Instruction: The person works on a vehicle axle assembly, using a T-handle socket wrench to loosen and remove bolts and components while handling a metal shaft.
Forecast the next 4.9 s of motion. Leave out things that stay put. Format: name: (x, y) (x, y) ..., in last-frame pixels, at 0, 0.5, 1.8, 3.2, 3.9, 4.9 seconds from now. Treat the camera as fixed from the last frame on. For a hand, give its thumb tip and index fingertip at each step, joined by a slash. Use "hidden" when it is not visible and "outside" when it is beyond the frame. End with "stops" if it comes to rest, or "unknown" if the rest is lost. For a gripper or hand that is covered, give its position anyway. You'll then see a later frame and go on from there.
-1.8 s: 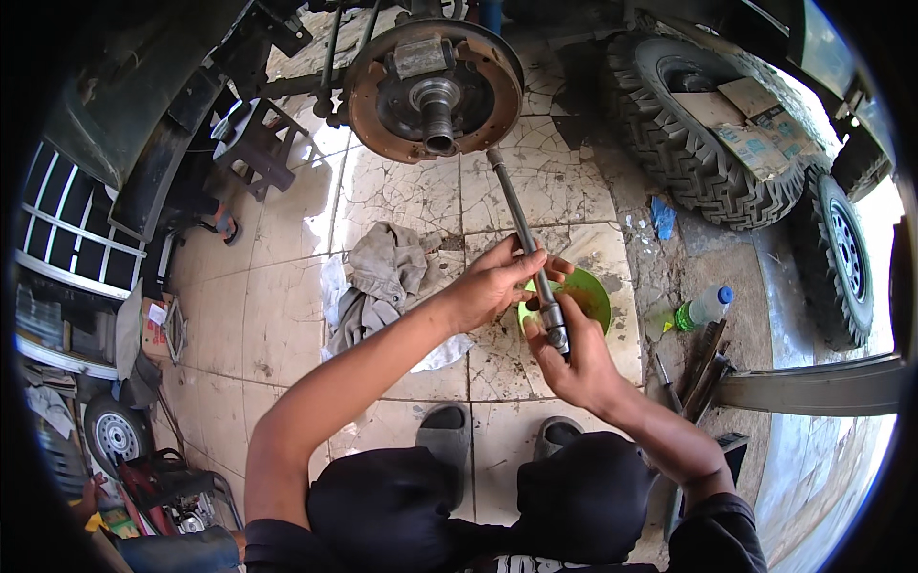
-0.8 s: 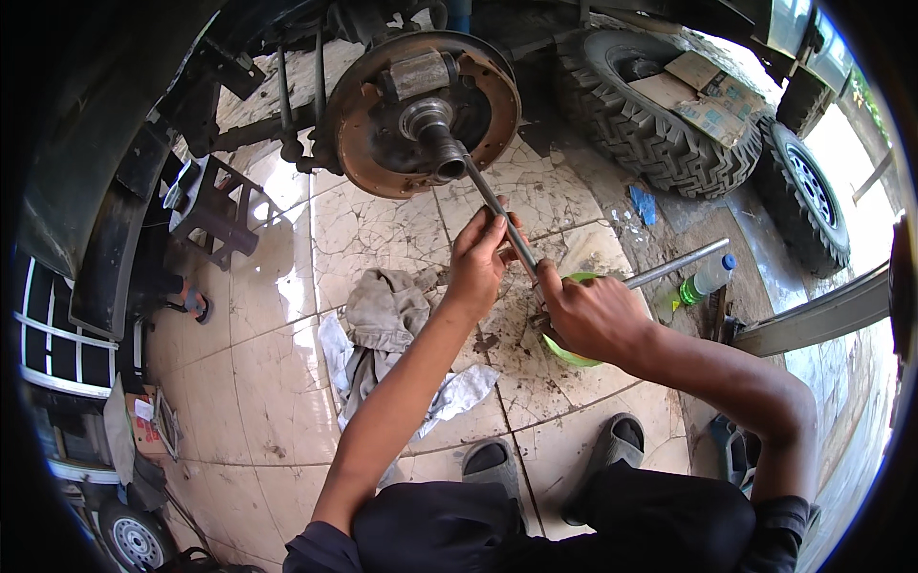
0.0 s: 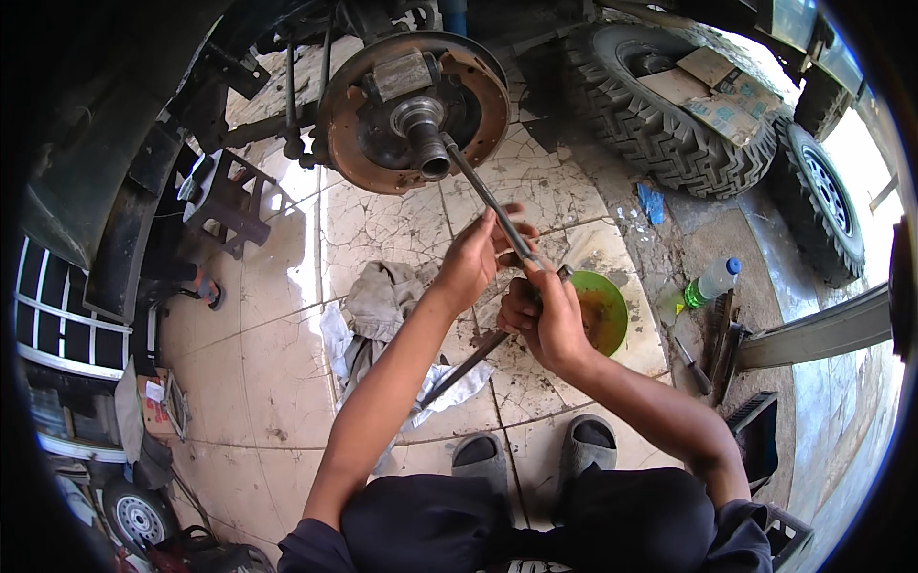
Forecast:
long steel socket wrench shaft: (498, 212) (495, 238) (459, 240) (482, 216) (484, 218) (476, 229)
thin steel handle bar: (495, 341) (507, 361) (562, 360) hidden hidden hidden
left hand: (488, 212)/(522, 214) (483, 226)/(508, 225) (448, 201)/(474, 201) (468, 204)/(489, 207) (486, 210)/(499, 215) (472, 211)/(480, 216)
right hand: (531, 267)/(511, 270) (501, 316)/(502, 314) (515, 384)/(520, 369) (504, 260)/(495, 279) (515, 264)/(494, 285) (496, 270)/(491, 281)

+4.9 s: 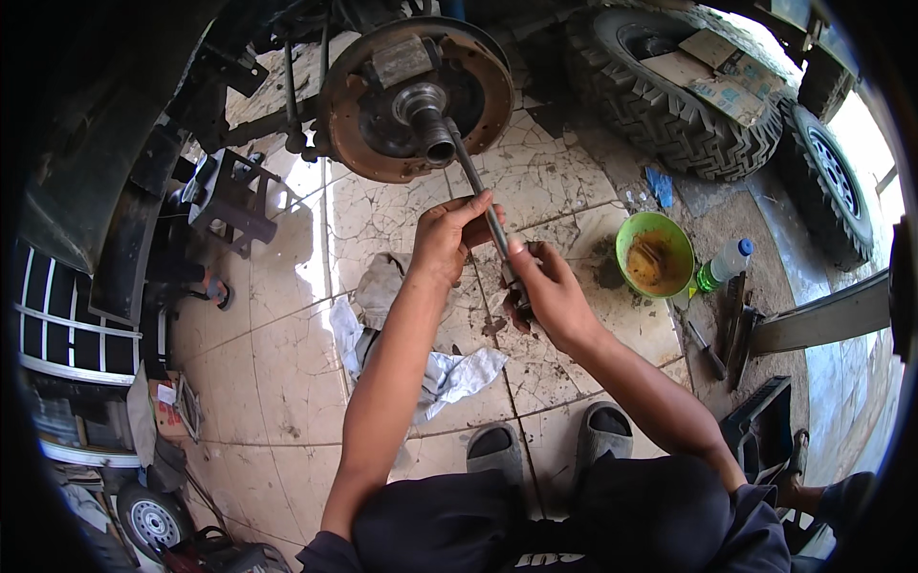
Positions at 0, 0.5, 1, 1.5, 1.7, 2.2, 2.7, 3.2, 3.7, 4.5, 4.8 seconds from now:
right hand: (512, 254)/(506, 266) (506, 262)/(498, 280) (512, 262)/(511, 271) (526, 248)/(502, 267) (522, 246)/(500, 267) (508, 246)/(504, 265) (507, 241)/(502, 262) (526, 227)/(516, 256) (522, 232)/(503, 261) (526, 230)/(511, 258) (512, 240)/(509, 268)

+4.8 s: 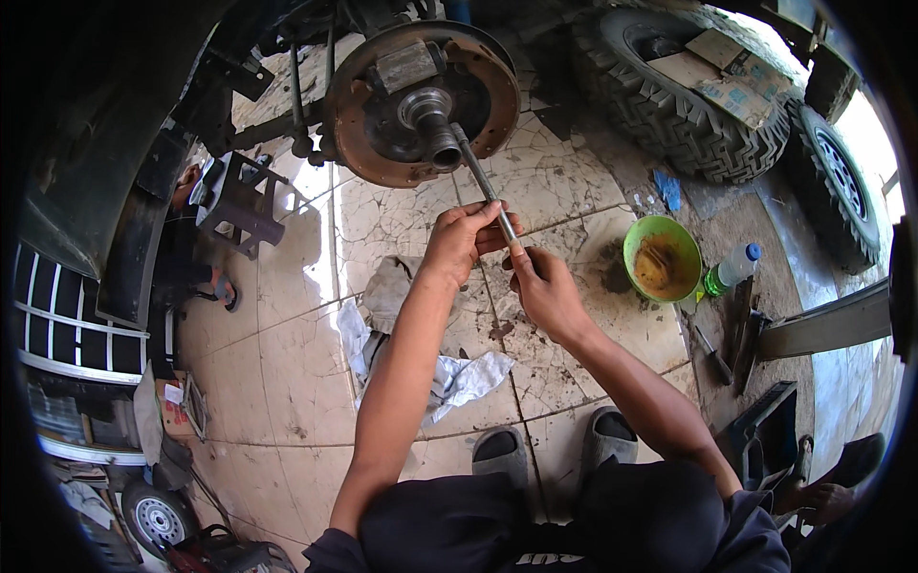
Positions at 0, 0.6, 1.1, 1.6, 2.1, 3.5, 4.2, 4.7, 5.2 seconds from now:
long steel socket wrench shaft: (496, 211) (491, 210) (488, 211) (496, 232) (464, 194) (448, 193) (450, 186) (449, 183) (442, 178)
left hand: (492, 203)/(505, 208) (488, 195)/(496, 206) (484, 196)/(496, 205) (493, 223)/(507, 226) (454, 190)/(482, 189) (428, 157)/(446, 149) (448, 166)/(467, 169) (439, 166)/(466, 163) (423, 168)/(456, 159)
right hand: (514, 247)/(511, 275) (508, 241)/(503, 274) (507, 243)/(494, 272) (509, 281)/(502, 294) (502, 271)/(501, 265) (436, 277)/(479, 257) (475, 254)/(476, 278) (479, 221)/(461, 254) (464, 222)/(447, 248)

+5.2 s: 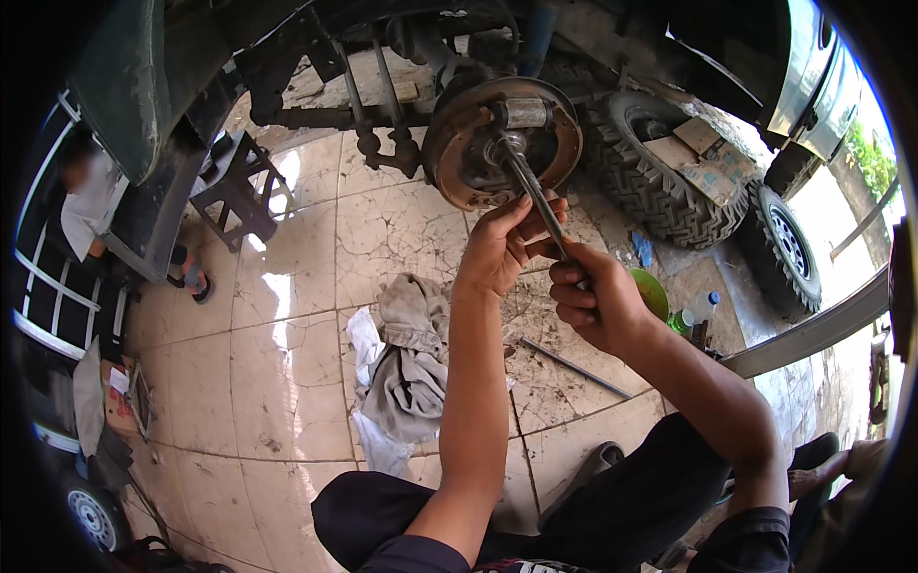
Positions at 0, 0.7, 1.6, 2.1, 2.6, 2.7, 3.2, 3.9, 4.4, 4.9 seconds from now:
left hand: (522, 196)/(543, 195) (535, 196)/(542, 201) (545, 197)/(548, 201) (540, 192)/(545, 197) (536, 192)/(551, 196) (533, 193)/(547, 195) (535, 196)/(546, 199) (535, 196)/(541, 201) (529, 197)/(538, 201) (533, 206)/(546, 200)
right hand: (566, 243)/(546, 260) (557, 243)/(544, 263) (562, 239)/(557, 261) (566, 231)/(555, 249) (568, 231)/(554, 252) (569, 229)/(557, 250) (559, 235)/(552, 265) (550, 243)/(550, 272) (548, 248)/(558, 274) (561, 237)/(556, 260)

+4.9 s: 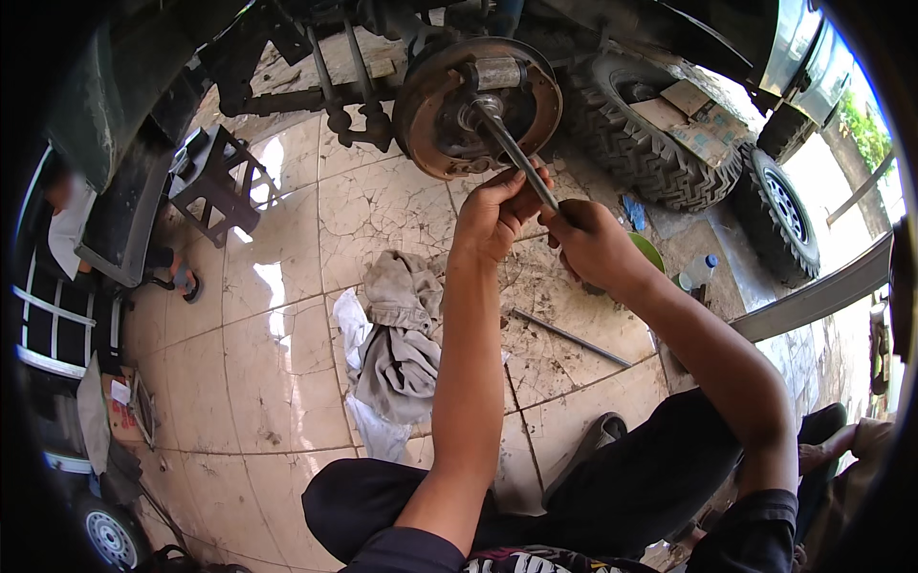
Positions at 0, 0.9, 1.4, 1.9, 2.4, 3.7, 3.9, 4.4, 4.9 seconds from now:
left hand: (519, 170)/(533, 163) (512, 159)/(527, 162) (518, 160)/(528, 162) (519, 160)/(530, 158) (520, 156)/(529, 158) (508, 154)/(524, 159) (514, 156)/(524, 163) (504, 159)/(520, 163) (504, 156)/(525, 156)
right hand: (549, 200)/(547, 225) (548, 197)/(533, 224) (543, 197)/(539, 228) (547, 191)/(545, 224) (547, 192)/(537, 224) (542, 204)/(530, 235) (537, 203)/(536, 233) (539, 241)/(559, 238) (545, 239)/(554, 232)

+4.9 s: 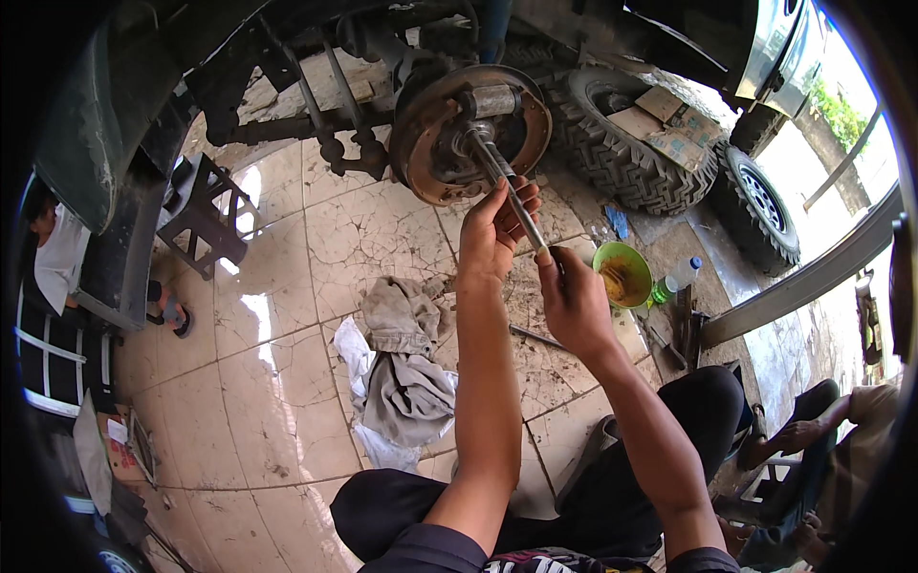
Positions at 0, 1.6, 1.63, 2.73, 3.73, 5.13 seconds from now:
long steel socket wrench shaft: (515, 202) (518, 205) (517, 205) (557, 190) (505, 227) (501, 225)
left hand: (499, 182)/(518, 180) (505, 179)/(517, 187) (508, 181)/(518, 190) (542, 175)/(561, 181) (484, 203)/(511, 215) (489, 214)/(505, 214)
right hand: (544, 261)/(551, 253) (541, 252)/(547, 257) (538, 256)/(549, 257) (592, 248)/(600, 252) (546, 289)/(551, 266) (526, 279)/(526, 300)

